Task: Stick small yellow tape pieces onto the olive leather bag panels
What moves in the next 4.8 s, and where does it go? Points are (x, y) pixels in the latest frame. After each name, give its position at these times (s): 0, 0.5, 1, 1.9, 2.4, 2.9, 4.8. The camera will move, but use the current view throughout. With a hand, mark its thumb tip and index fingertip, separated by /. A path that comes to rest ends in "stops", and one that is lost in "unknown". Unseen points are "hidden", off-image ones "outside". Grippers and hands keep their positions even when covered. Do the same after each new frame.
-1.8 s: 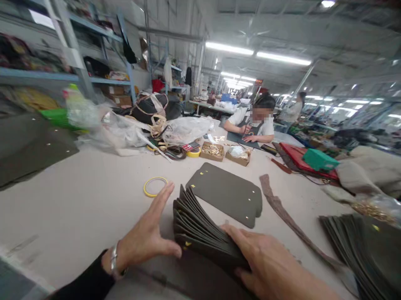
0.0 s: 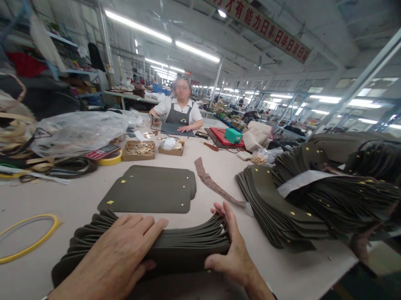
stack of olive leather panels: (160, 246) (180, 228) (271, 205) (274, 204) (274, 193) stops
olive leather panel: (147, 193) (147, 193) (147, 193) (147, 193) (147, 193) (160, 194) hidden
right hand: (204, 260)/(224, 204) (204, 251)/(215, 226) (323, 206)/(326, 204) (317, 206)/(310, 212) unknown

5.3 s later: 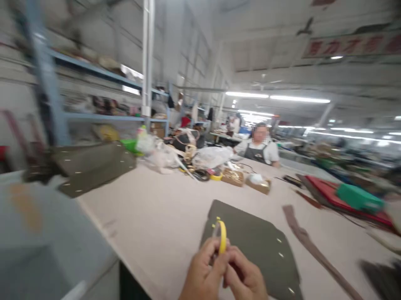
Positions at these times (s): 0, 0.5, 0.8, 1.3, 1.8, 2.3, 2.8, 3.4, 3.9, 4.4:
yellow tape roll: (220, 238) (275, 261) (282, 263) (273, 248) (274, 250) (258, 252) (257, 250) (257, 249) (265, 242) (272, 246)
olive leather panel: (247, 262) (247, 262) (247, 262) (247, 262) (247, 262) (247, 262) (247, 262) (247, 262) (231, 254) (226, 259)
left hand: (230, 254)/(233, 252) (290, 291)/(288, 289) (294, 294)/(296, 298) (287, 276)/(296, 278) (293, 275)/(293, 281) (270, 283)/(273, 286) (269, 282)/(273, 286) (268, 275)/(273, 284) (273, 262)/(283, 268) (281, 264)/(284, 248)

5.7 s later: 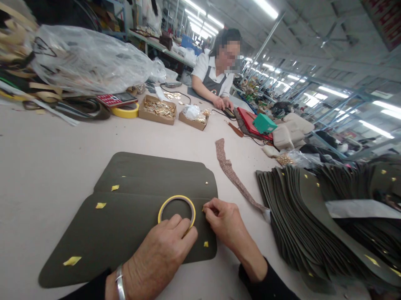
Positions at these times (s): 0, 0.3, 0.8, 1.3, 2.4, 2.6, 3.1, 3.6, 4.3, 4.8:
yellow tape roll: (177, 213) (177, 214) (177, 213) (173, 217) (194, 204) (189, 202) (193, 205) (182, 201) (181, 201) (182, 190)
olive leather panel: (154, 188) (154, 188) (154, 190) (150, 199) (147, 231) stops
olive leather panel: hidden hidden hidden (161, 179) (161, 179) (161, 179) (161, 179) (161, 179) (161, 179) (160, 197)
left hand: (186, 241)/(189, 243) (187, 241)/(190, 243) (185, 239)/(189, 244) (188, 235)/(201, 215) (208, 222)/(204, 230) (203, 220)/(200, 229) (204, 223)/(203, 230) (193, 224)/(194, 226) (191, 223)/(195, 226) (194, 206)/(200, 197)
right hand: (209, 209)/(203, 214) (212, 210)/(209, 206) (208, 208)/(205, 213) (214, 230)/(205, 227) (216, 218)/(216, 224) (210, 215)/(211, 220) (215, 204)/(216, 209) (212, 215)/(210, 221) (213, 217)/(209, 222) (217, 233)/(212, 244)

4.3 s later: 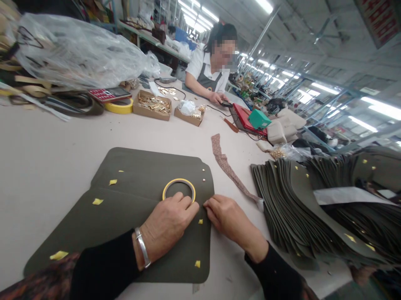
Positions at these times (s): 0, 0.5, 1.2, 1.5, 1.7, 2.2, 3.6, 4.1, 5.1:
yellow tape roll: (179, 193) (178, 180) (187, 193) (184, 194) (190, 192) (177, 184) (179, 183) (184, 186) (174, 182)
olive leather panel: (157, 173) (158, 188) (158, 194) (158, 194) (158, 194) (158, 194) hidden hidden hidden
olive leather panel: hidden hidden (160, 175) (160, 175) (160, 175) (160, 175) (159, 188) stops
left hand: (188, 212)/(192, 215) (191, 194)/(196, 187) (195, 209)/(203, 200) (198, 205)/(197, 214) (199, 205)/(199, 212) (185, 204)/(188, 207) (191, 195)/(201, 178) (195, 203)/(200, 199) (183, 200)/(186, 203)
right hand: (209, 207)/(206, 211) (213, 221)/(209, 230) (209, 209)/(201, 214) (211, 206)/(205, 210) (213, 194)/(212, 199) (209, 194)/(207, 199) (212, 199)/(206, 194) (206, 203)/(199, 207) (209, 190)/(207, 195)

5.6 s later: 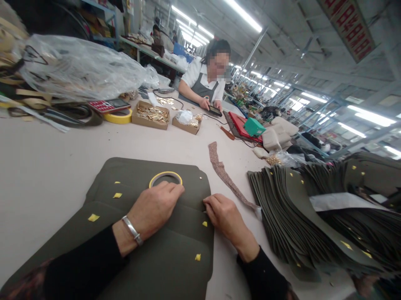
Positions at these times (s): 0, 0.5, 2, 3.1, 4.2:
yellow tape roll: (166, 183) (148, 170) (172, 183) (157, 170) (158, 190)
olive leather panel: (155, 181) (159, 193) (143, 217) stops
left hand: (175, 195)/(178, 196) (160, 180)/(164, 181) (182, 196)/(182, 200) (166, 182)/(170, 183) (169, 201)/(175, 200)
right hand: (209, 204)/(204, 205) (208, 224)/(204, 231) (205, 186)/(205, 190) (201, 187)/(200, 193) (204, 214)/(198, 211)

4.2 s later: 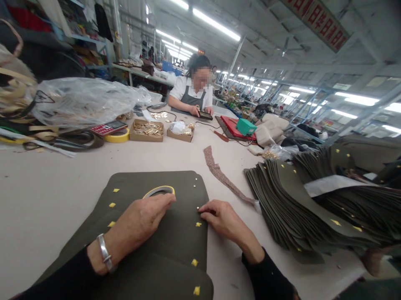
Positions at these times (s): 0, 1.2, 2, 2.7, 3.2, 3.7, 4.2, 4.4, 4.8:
yellow tape roll: (159, 197) (171, 196) (170, 200) (171, 200) (175, 202) (177, 198) (170, 200) (170, 200) (167, 196)
left hand: (168, 205)/(175, 204) (184, 210)/(186, 214) (178, 213)/(182, 217) (181, 211)/(191, 205) (183, 216)/(192, 202) unknown
right hand: (203, 214)/(198, 212) (202, 199)/(203, 204) (202, 207)/(200, 201) (201, 218)/(198, 224) (196, 215)/(189, 216) (197, 204)/(195, 206) (199, 196)/(197, 200) stops

